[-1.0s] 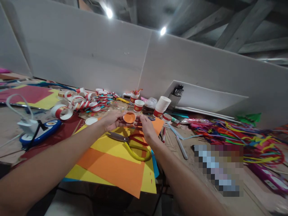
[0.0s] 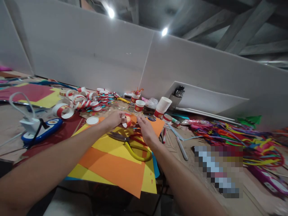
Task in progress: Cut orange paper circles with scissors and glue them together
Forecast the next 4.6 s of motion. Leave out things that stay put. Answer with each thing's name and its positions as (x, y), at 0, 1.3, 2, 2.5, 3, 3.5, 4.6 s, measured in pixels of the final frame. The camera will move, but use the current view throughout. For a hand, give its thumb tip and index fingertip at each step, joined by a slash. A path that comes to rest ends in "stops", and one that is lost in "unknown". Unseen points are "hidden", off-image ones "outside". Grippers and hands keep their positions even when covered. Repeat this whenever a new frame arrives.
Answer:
orange paper circle: (133, 119) (123, 125) (119, 128) stops
red and white paper cup base: (126, 121) (111, 108) (114, 111) stops
left hand: (129, 122)/(130, 118) (114, 107)/(113, 104) (117, 109)/(115, 106) stops
right hand: (135, 118)/(135, 120) (123, 123)/(124, 123) (132, 124)/(131, 120) (135, 115)/(135, 112) (131, 129)/(130, 127) (136, 124)/(136, 125) (128, 129)/(129, 129)

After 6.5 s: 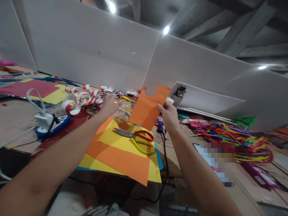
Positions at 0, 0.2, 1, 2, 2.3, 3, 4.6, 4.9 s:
orange paper circle: (124, 125) (124, 125) (124, 125) (122, 125) (124, 126) (149, 104) (155, 114) (165, 108)
orange paper sheet with a round cutout: (148, 109) (133, 112) (114, 114) (118, 113) (121, 110) (133, 93) (138, 118) (138, 114)
left hand: (125, 100)/(121, 100) (131, 101)/(130, 104) (116, 103)/(113, 100) (124, 110)/(121, 104) (124, 109)/(124, 101) (131, 88)/(128, 88) (130, 100)/(131, 108) unknown
right hand: (156, 105)/(155, 102) (140, 107)/(139, 104) (123, 124)/(123, 120) (123, 128)/(125, 123) (126, 127)/(126, 122) (145, 109)/(150, 109) (155, 113)/(157, 113) (165, 105)/(167, 107)

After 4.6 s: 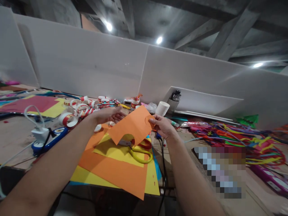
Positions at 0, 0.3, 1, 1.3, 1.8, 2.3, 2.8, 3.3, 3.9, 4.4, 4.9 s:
orange paper circle: (149, 121) (159, 113) (138, 123) (138, 122) (139, 122) (137, 121) (138, 120) (137, 120) (137, 122) stops
orange paper sheet with a round cutout: (132, 125) (132, 122) (133, 115) (133, 115) (134, 113) (130, 105) (130, 104) (127, 100) (130, 108) (133, 115) (130, 104)
right hand: (149, 119)/(152, 119) (159, 111)/(162, 112) (138, 120)/(140, 120) (141, 116)/(142, 117) (137, 121)/(139, 121) stops

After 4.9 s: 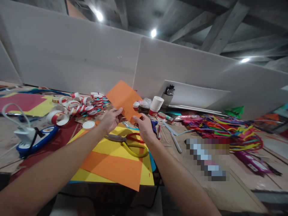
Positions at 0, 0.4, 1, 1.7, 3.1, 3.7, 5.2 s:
orange paper sheet with a round cutout: (124, 100) (122, 99) (116, 97) (119, 101) (121, 96) (123, 104) (120, 96)
left hand: (123, 108)/(125, 107) (123, 106)/(123, 107) (121, 104)/(120, 106) (129, 113)/(127, 108) (131, 115)/(128, 105) (130, 115)/(128, 107) (129, 113)/(128, 107)
right hand: (133, 116)/(133, 115) (133, 117)/(133, 116) (135, 114)/(136, 114) (133, 114)/(138, 114) (133, 114)/(135, 118) stops

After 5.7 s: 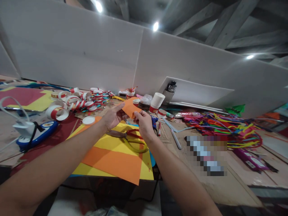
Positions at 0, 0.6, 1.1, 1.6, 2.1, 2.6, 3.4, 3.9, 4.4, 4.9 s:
orange paper circle: (134, 112) (128, 109) (127, 110) (130, 110) (129, 109) (124, 110) (119, 106) (121, 107) (123, 108) (125, 108)
orange paper sheet with a round cutout: (130, 107) (119, 101) (122, 104) (121, 98) (120, 97) (121, 107) (116, 103) (119, 101) (130, 100) (132, 108)
large scissors with red and yellow handles: (126, 136) (126, 136) (126, 136) (126, 136) (126, 136) (126, 136) (127, 135) (144, 107) (138, 110) (146, 108)
left hand: (127, 104)/(129, 104) (127, 107)/(125, 103) (125, 107)/(126, 103) (130, 108)/(128, 102) (128, 108)/(126, 99) (124, 108)/(123, 104) (117, 103)/(117, 99) (122, 105)/(121, 98) (132, 117)/(133, 107) (135, 114)/(134, 109)
right hand: (134, 112)/(136, 115) (131, 111)/(131, 113) (130, 112)/(129, 114) (131, 112)/(132, 116) (130, 112)/(131, 113) (133, 142)/(132, 139) (136, 142)/(127, 129) (136, 113)/(138, 104) (131, 115)/(135, 107) (135, 109)/(142, 103)

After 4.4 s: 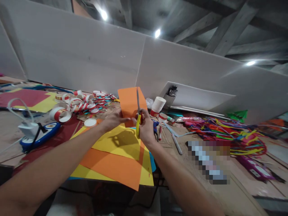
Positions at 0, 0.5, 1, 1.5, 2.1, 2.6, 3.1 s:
orange paper circle: (125, 111) (126, 111) (128, 111) (131, 113) (136, 115) (131, 116) (118, 103)
orange paper sheet with a round cutout: (131, 103) (133, 112) (129, 109) (133, 112) (133, 112) (132, 110) (122, 101)
large scissors with red and yellow handles: (139, 114) (147, 112) (145, 111) (144, 113) (150, 112) (146, 111) (138, 121)
left hand: (133, 121)/(134, 110) (136, 117)/(135, 112) (127, 109)/(126, 106) (135, 115)/(135, 111) (136, 118)/(136, 111) (134, 113)/(132, 110) (118, 100)/(114, 99)
right hand: (132, 119)/(136, 111) (137, 113)/(143, 107) (133, 116)/(140, 107) (134, 114)/(141, 107) (138, 113)/(147, 109) (135, 114)/(140, 107) (131, 124)/(131, 121)

